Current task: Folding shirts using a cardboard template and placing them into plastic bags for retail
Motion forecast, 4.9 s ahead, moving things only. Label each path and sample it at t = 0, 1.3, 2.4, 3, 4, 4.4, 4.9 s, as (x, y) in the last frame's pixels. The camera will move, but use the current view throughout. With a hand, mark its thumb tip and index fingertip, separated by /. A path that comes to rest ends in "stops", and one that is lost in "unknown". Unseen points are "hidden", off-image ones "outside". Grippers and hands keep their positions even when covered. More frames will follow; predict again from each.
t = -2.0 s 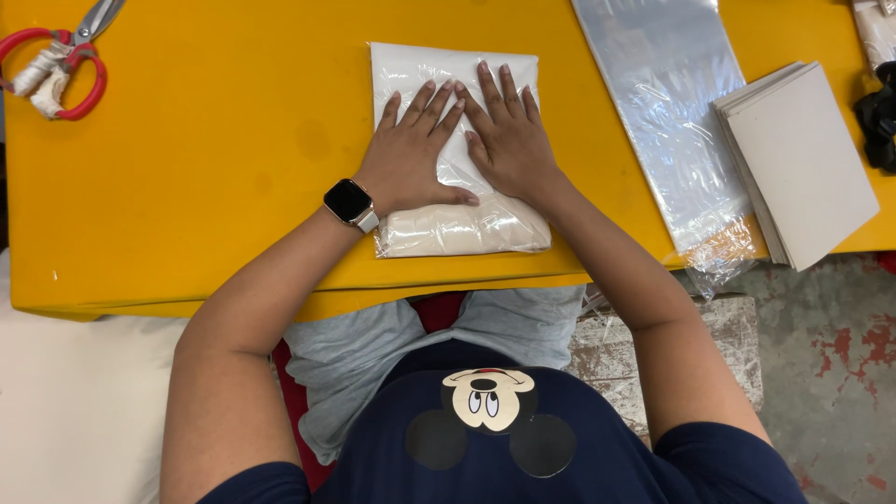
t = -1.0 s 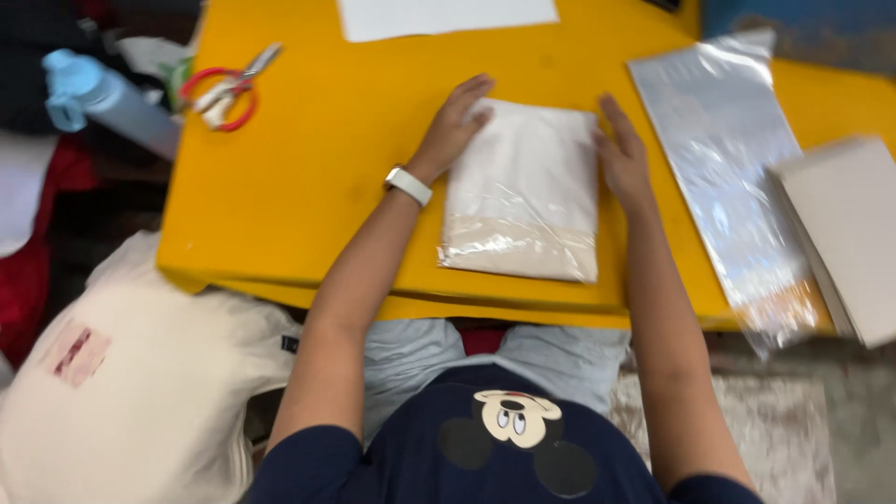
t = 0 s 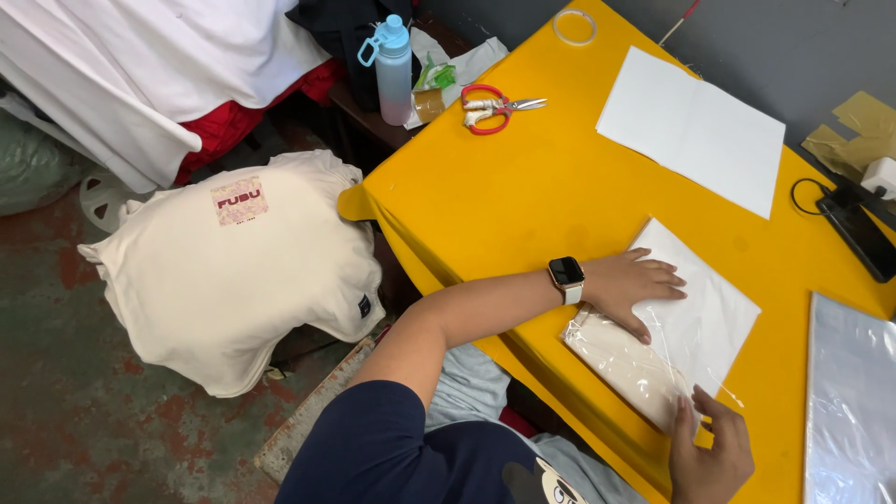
left hand: (648, 346)/(686, 296) (660, 334)/(678, 296) (659, 329)/(676, 296) (658, 329)/(678, 293) (652, 329)/(670, 290) (649, 329)/(668, 289) (688, 303)/(694, 263)
right hand: (687, 397)/(699, 392) (740, 385)/(719, 400) (694, 437)/(707, 437) (703, 435)/(708, 434) (738, 373)/(743, 382) (781, 399)/(785, 383) (690, 303)/(716, 275)

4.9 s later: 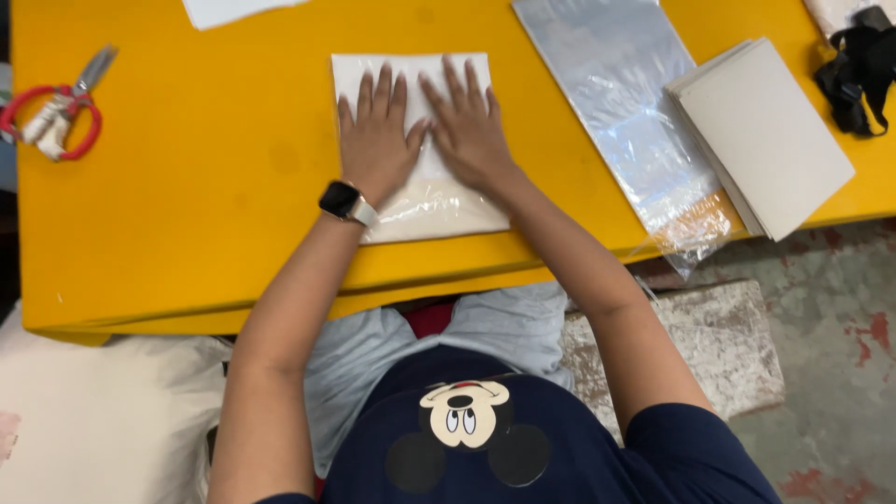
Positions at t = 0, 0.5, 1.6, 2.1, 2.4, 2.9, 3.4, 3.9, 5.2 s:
folded cream shirt in clear plastic bag: (421, 147) (421, 147) (421, 147) (421, 147) (421, 147) (421, 147) (421, 147) (421, 147) (466, 75)
left hand: (426, 119)/(402, 77) (416, 130)/(398, 87) (422, 175)/(401, 106) (424, 183)/(400, 94) (426, 184)/(400, 97) (423, 182)/(398, 97) (421, 178)/(396, 96) (421, 180)/(395, 96) (344, 99)/(342, 89)
right hand: (424, 120)/(422, 73) (422, 133)/(414, 89) (479, 168)/(493, 166) (421, 131)/(410, 86) (421, 135)/(410, 91) (469, 244)/(490, 197) (507, 172)/(520, 196) (475, 191)/(490, 146) (571, 89)/(573, 63)

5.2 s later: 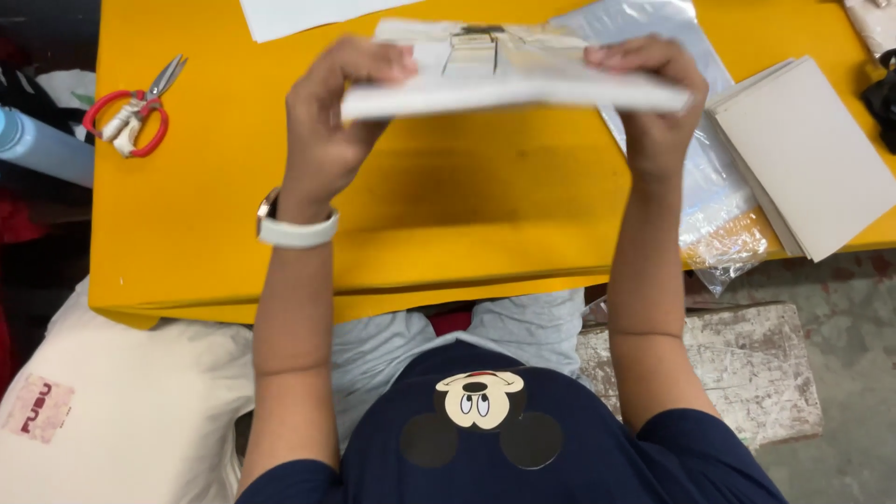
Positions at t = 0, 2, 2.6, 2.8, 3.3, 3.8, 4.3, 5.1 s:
left hand: (399, 91)/(397, 82) (422, 104)/(424, 87) (394, 187)/(402, 166) (122, 338)/(118, 317) outside outside outside outside

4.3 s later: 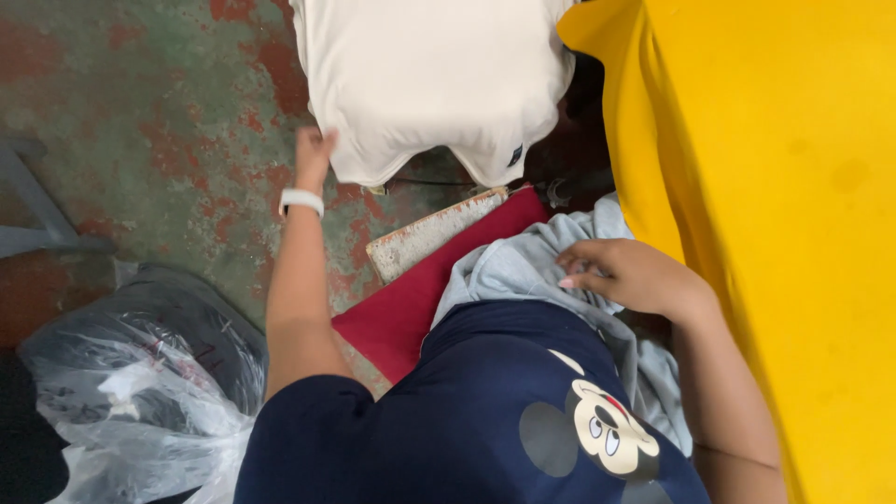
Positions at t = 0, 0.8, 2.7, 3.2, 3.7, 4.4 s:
cream FUBU T-shirt: (434, 70) (435, 58) hidden outside (879, 287) outside
left hand: (333, 130)/(321, 133) (321, 108)/(313, 110) unknown
right hand: (563, 278)/(563, 269) (457, 237)/(460, 229) unknown

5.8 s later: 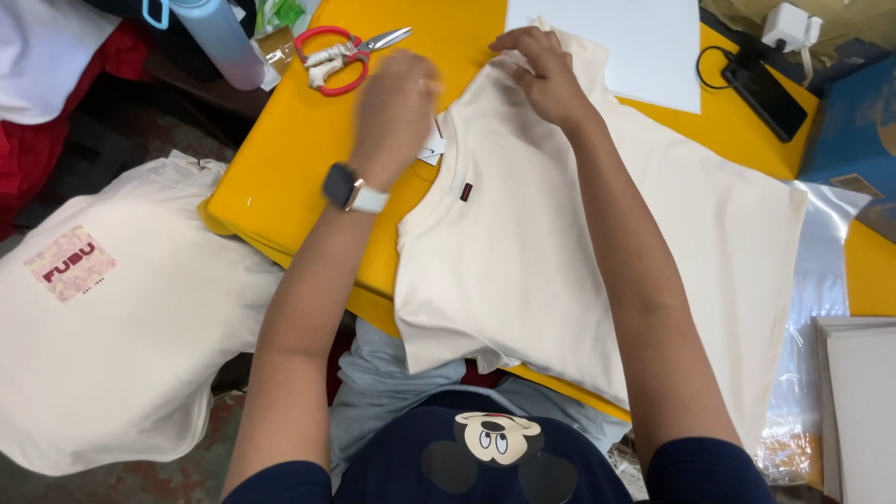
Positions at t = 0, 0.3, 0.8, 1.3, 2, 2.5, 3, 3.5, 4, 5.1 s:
cream FUBU T-shirt: (588, 245) (584, 230) (579, 233) (579, 222) (593, 243) stops
grey cardboard template sheet: (864, 413) (864, 413) (864, 413) (864, 413) (864, 413) (864, 413) (864, 413) (864, 413) (864, 413) (887, 417)
left hand: (424, 83)/(434, 80) (449, 97)/(441, 72) (451, 95)/(433, 77) (441, 105)/(426, 84) (409, 148)/(370, 157) (370, 290)/(360, 291) (382, 332)/(361, 328) (427, 262)/(415, 217) (419, 70)/(417, 62) (562, 359)/(588, 323)
right hand: (508, 63)/(492, 51) (470, 55)/(475, 57) (551, 12)/(562, 9) (468, 43)/(473, 45) (444, 140)/(437, 92) unknown

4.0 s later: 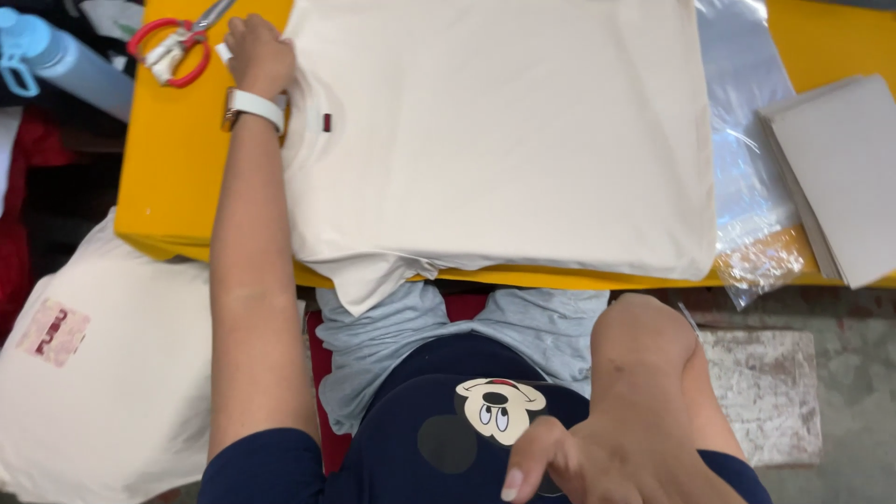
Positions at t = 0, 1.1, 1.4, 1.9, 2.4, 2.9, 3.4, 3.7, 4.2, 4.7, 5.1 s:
cream FUBU T-shirt: (497, 133) (497, 133) (497, 133) (497, 133) (497, 133) (497, 133) (507, 145) (505, 142) (510, 124) (517, 122) (494, 126)
grey cardboard template sheet: (843, 182) (865, 189) (872, 188) (496, 198) (394, 140) (365, 137) (377, 110) stops
left hand: (280, 44)/(274, 37) (475, 244)/(494, 204) (497, 300)/(516, 280) (415, 234)/(402, 185) (337, 222)/(317, 192) (296, 232)/(277, 209) (389, 328)/(387, 292) (399, 327)/(404, 298) (342, 92)/(345, 133) (352, 83)/(353, 102) (356, 81)/(355, 100)
right hand: outside (847, 226)/(839, 215) (831, 230)/(844, 217) (499, 256)/(501, 211) (398, 103)/(394, 61) (360, 125)/(343, 70) (369, 198)/(329, 166) (370, 197)/(329, 170) (387, 165)/(361, 127) (461, 160)/(443, 160) (644, 275)/(631, 259)

